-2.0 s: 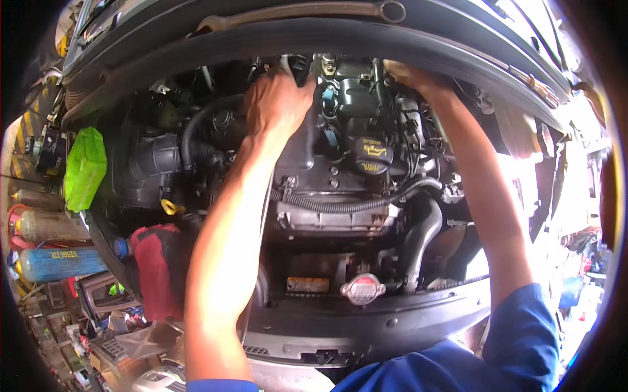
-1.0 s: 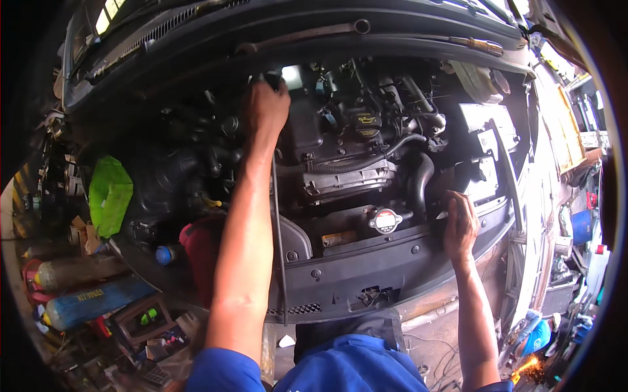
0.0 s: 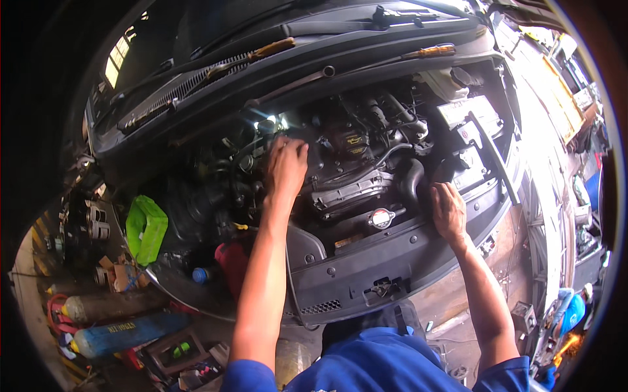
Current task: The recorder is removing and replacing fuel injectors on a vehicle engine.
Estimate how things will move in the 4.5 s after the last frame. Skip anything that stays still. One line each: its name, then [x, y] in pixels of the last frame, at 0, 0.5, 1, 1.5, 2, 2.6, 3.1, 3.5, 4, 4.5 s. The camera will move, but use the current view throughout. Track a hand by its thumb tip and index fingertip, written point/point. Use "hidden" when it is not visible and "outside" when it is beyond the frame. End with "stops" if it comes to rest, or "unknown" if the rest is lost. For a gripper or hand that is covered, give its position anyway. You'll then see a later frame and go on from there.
small pale blue wrapper: hidden hidden [286, 161] [273, 380] hidden hidden hidden hidden hidden hidden
metal fuel injector: [149, 115] [149, 115] [149, 115] [149, 115] [149, 115] [149, 115] [149, 115] [149, 115] [161, 109] [159, 111]
left hand: [306, 146]/[300, 141] [297, 116]/[289, 117] [273, 172]/[266, 167] [272, 381]/[262, 382] [305, 357]/[288, 354] [260, 283]/[236, 269] [214, 266]/[202, 250] [126, 141]/[124, 133] [146, 121]/[148, 105] [145, 120]/[146, 111]
right hand: [435, 191]/[434, 186] [424, 193]/[425, 189] [425, 189]/[425, 192] [415, 190]/[415, 188] [419, 189]/[422, 175] [253, 289]/[248, 263] [343, 256]/[343, 241] [350, 236]/[356, 220] [350, 242]/[353, 231] [345, 242]/[347, 235]

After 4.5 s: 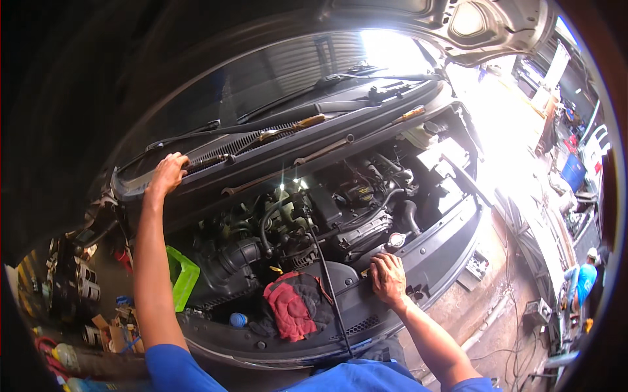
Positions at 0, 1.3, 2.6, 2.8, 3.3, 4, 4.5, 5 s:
metal fuel injector: [198, 166] [333, 304] [377, 336] [358, 324] [173, 190] [168, 174] [169, 177] [151, 176]
left hand: [185, 171]/[187, 163] [327, 318]/[340, 302] [372, 338]/[363, 326] [357, 334]/[341, 324] [154, 178]/[160, 181] [161, 167]/[138, 180] [161, 172]/[155, 180] [125, 163]/[103, 169]
right hand: [372, 266]/[373, 259] [352, 323]/[338, 328] [358, 343]/[346, 338] [349, 344]/[339, 330] [385, 243]/[386, 230] [390, 245]/[389, 233] [389, 247]/[388, 233] [383, 250]/[385, 233]

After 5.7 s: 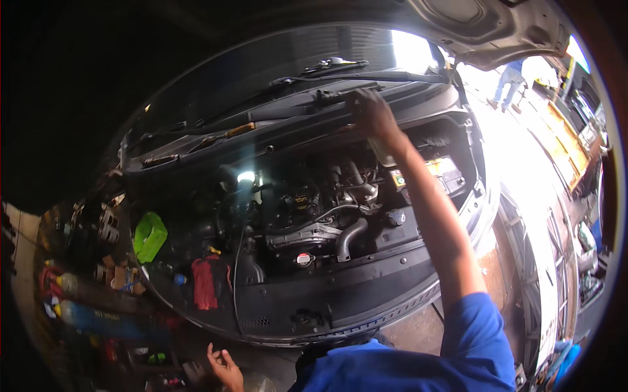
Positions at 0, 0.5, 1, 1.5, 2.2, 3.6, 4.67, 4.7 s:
metal fuel injector with white-wrapped tip: [339, 96] [343, 97] [325, 92] [294, 292] [248, 301] [260, 298] [250, 295] [250, 295]
thin white tape strip: hidden hidden hidden [349, 300] [302, 328] [302, 330] [295, 329] [295, 329]
left hand: [225, 351]/[210, 343] [215, 326]/[199, 314] [231, 311]/[218, 295] [272, 285]/[293, 272] [201, 292]/[237, 283] [250, 283]/[258, 266] [242, 276]/[249, 263] [242, 275]/[250, 263]
right hand: [352, 114]/[352, 105] [339, 102]/[346, 95] [318, 96]/[323, 85] [288, 298]/[284, 278] [318, 323]/[314, 316] [306, 312]/[305, 308] [306, 329]/[303, 324] [306, 328]/[303, 323]

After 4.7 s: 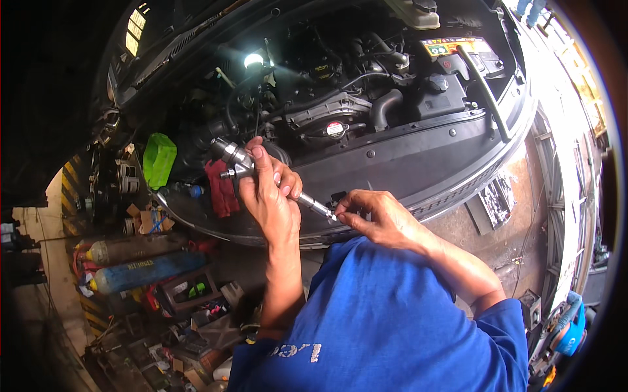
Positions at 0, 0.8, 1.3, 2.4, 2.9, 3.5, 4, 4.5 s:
thin white tape strip: [333, 218] [333, 217] [333, 217] [341, 211] hidden hidden [331, 199] hidden
left hand: [254, 148]/[264, 136] [265, 151]/[267, 140] [247, 153]/[255, 138] [253, 146]/[263, 129] [257, 151]/[260, 139] [262, 154]/[262, 140] [235, 153]/[243, 135] [257, 158]/[252, 143]
right hand: [346, 216]/[341, 210] [342, 219]/[343, 213] [343, 214]/[339, 215] [351, 207]/[345, 212] [345, 212]/[341, 206] [338, 208]/[342, 199] [345, 199]/[340, 200] [341, 202]/[342, 197]

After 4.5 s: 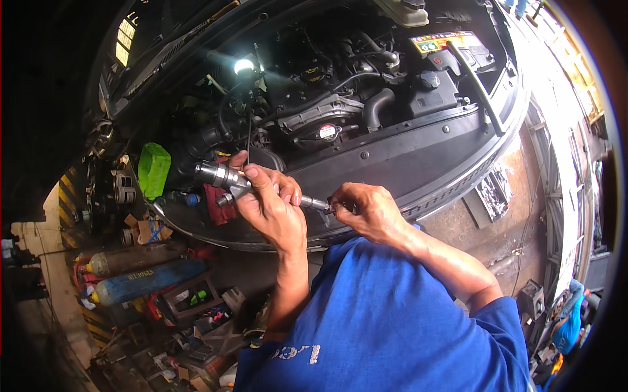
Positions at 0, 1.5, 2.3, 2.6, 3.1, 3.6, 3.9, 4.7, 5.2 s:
metal fuel injector with white-wrapped tip: [263, 189] [251, 189] [243, 192] [239, 191] [233, 193] [242, 194] [244, 191] [225, 207] [236, 199]
thin white tape strip: hidden [329, 214] [325, 210] [327, 211] [312, 209] [313, 221] [317, 221] [307, 242] hidden
left hand: [251, 166]/[245, 152] [214, 172]/[225, 141] [195, 180]/[208, 147] [193, 179]/[206, 148] [185, 185]/[197, 152] [196, 180]/[208, 149] [195, 177]/[208, 145] [173, 217]/[190, 159] [193, 218]/[215, 152]
right hand: [337, 206]/[338, 200] [338, 205]/[338, 217] [348, 208]/[349, 214] [357, 209]/[355, 214] [341, 197]/[336, 179] [324, 225]/[324, 223] [331, 226]/[329, 225] [324, 238]/[319, 230] [326, 234]/[322, 226]

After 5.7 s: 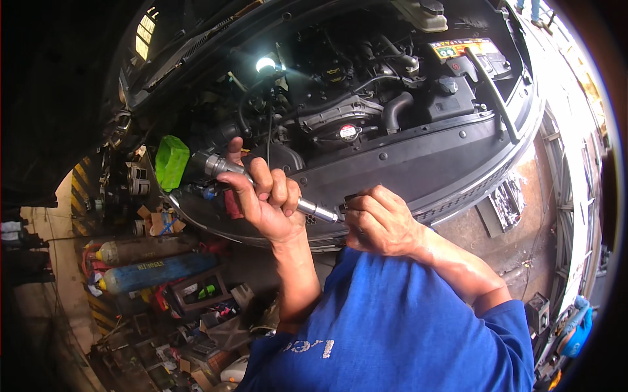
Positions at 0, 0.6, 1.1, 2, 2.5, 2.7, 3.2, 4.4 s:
metal fuel injector with white-wrapped tip: [265, 187] [224, 207] [243, 218] [246, 245] [226, 219] [225, 222] [229, 223] [242, 223]
thin white tape strip: hidden [331, 208] [329, 213] [333, 190] [323, 211] [322, 217] [332, 218] [330, 224]
left hand: [216, 184]/[235, 134] [187, 227]/[192, 160] [227, 256]/[226, 171] [210, 305]/[177, 233] [172, 244]/[166, 179] [176, 252]/[174, 184] [186, 256]/[193, 185] [197, 258]/[208, 179]
right hand: [353, 227]/[350, 214] [340, 212]/[336, 215] [337, 211]/[337, 214] [343, 203]/[345, 211] [335, 210]/[329, 199] [337, 214]/[331, 206] [369, 197]/[359, 201] [341, 223]/[339, 217]

